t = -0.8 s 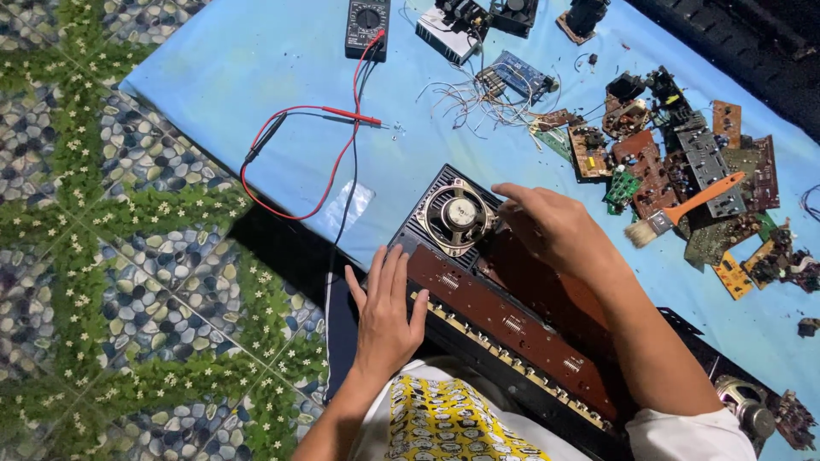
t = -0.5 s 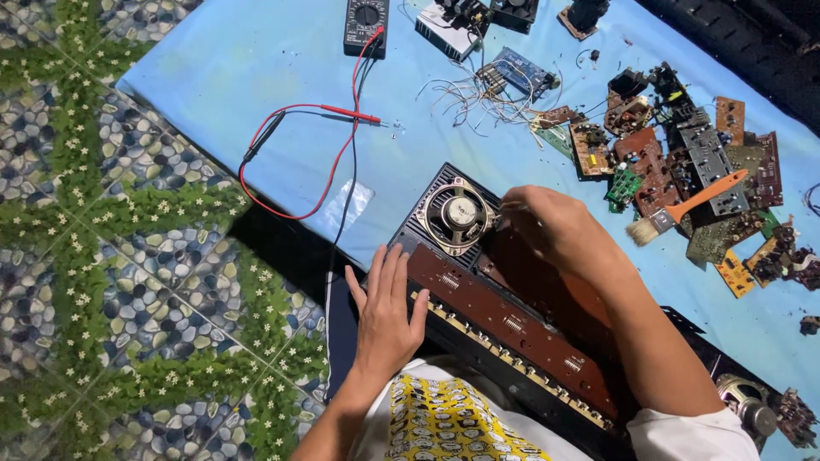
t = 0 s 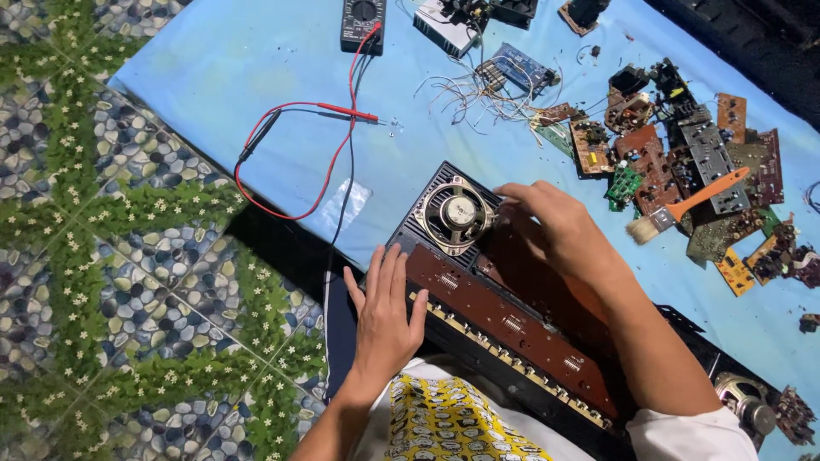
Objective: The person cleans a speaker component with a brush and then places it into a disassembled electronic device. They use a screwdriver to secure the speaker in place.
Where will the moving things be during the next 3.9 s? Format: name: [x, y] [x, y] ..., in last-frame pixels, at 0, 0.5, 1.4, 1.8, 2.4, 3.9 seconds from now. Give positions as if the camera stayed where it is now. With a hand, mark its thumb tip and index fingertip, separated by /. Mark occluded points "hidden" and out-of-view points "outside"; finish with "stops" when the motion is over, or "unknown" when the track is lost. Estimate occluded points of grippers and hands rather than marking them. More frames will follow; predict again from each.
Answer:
right hand: [511, 213]/[498, 188] [508, 208]/[494, 179] [509, 211]/[499, 173] [509, 208]/[499, 172] [511, 210]/[501, 168] [511, 201]/[508, 171]

